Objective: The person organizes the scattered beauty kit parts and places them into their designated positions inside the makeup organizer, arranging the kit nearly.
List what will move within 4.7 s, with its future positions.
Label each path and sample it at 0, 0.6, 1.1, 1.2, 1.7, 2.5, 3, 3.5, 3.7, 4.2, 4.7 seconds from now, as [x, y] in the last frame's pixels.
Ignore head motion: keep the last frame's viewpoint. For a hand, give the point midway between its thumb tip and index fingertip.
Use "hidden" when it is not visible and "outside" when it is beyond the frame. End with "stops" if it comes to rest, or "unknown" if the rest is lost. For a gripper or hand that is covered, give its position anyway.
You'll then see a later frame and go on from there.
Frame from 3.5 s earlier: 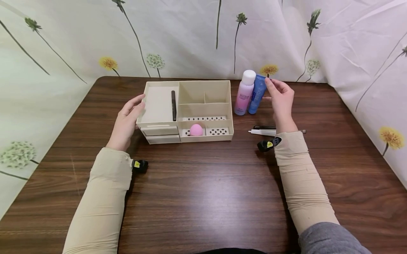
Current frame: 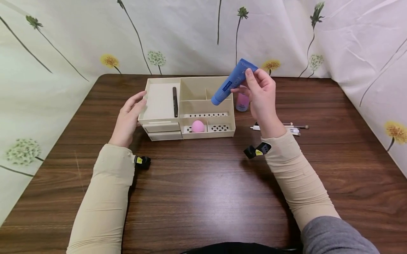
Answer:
blue cosmetic tube: [232, 82] [218, 77] [206, 77] [203, 79] [199, 88] [195, 89] stops
right hand: [237, 71] [220, 67] [204, 67] [201, 68] [195, 77] [191, 80] [196, 79] [214, 75] [223, 71] [246, 60] [247, 63]

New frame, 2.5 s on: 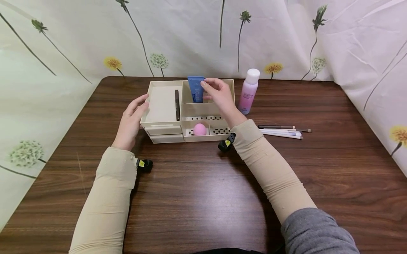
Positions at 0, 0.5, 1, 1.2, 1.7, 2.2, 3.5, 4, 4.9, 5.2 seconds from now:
pink bottle with white cap: [249, 92] [249, 92] [249, 92] [249, 92] [249, 92] [249, 92] [250, 92] [256, 84] [248, 72] [238, 77]
right hand: [193, 83] [198, 82] [216, 78] [225, 74] [248, 63] [250, 67] [244, 74] [254, 65] [258, 57] [243, 64]

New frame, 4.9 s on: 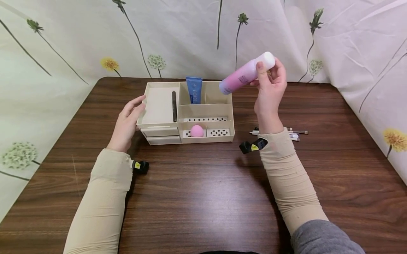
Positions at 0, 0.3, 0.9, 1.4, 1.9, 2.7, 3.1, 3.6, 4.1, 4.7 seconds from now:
pink bottle with white cap: [245, 74] [235, 79] [227, 86] [224, 90] [223, 91] stops
right hand: [255, 59] [240, 66] [226, 74] [221, 77] [218, 79] [216, 81] [222, 74] [225, 70] [238, 72] [250, 89]

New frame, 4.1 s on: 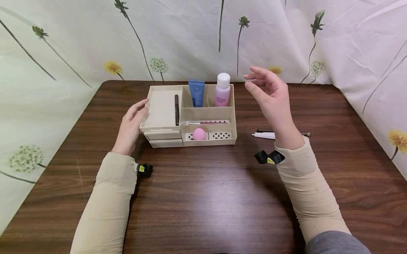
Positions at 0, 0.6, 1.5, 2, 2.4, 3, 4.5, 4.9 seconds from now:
black makeup pen: [270, 131] [270, 131] [270, 131] [270, 131] [270, 131] [275, 131] [269, 119] [261, 114]
right hand: [240, 75] [252, 91] [270, 109] [275, 116] [269, 123] [262, 127] [257, 116] [251, 110]

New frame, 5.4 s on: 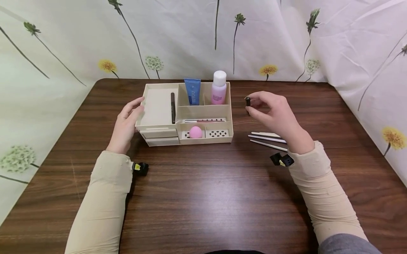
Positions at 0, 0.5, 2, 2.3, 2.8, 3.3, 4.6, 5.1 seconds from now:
black makeup pen: [249, 106] [237, 106] [174, 106] [170, 105] [169, 107] [147, 110] stops
right hand: [240, 105] [229, 106] [165, 116] [163, 112] [160, 111] [163, 108] [212, 104] [241, 98]

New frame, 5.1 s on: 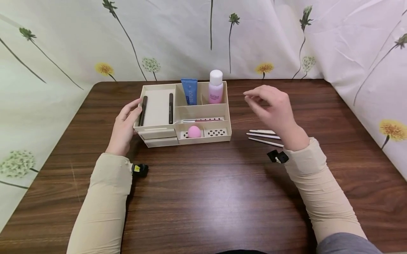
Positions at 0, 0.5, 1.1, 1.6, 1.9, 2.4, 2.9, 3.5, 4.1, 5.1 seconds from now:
thin makeup brush with brown tip: [272, 131] [272, 131] [272, 131] [272, 131] [272, 131] [272, 131] [280, 130] [270, 127] [268, 119] [259, 112]
right hand: [238, 96] [262, 96] [268, 102] [260, 118] [260, 125] [260, 126] [260, 126] [261, 126] [260, 118] [247, 109]

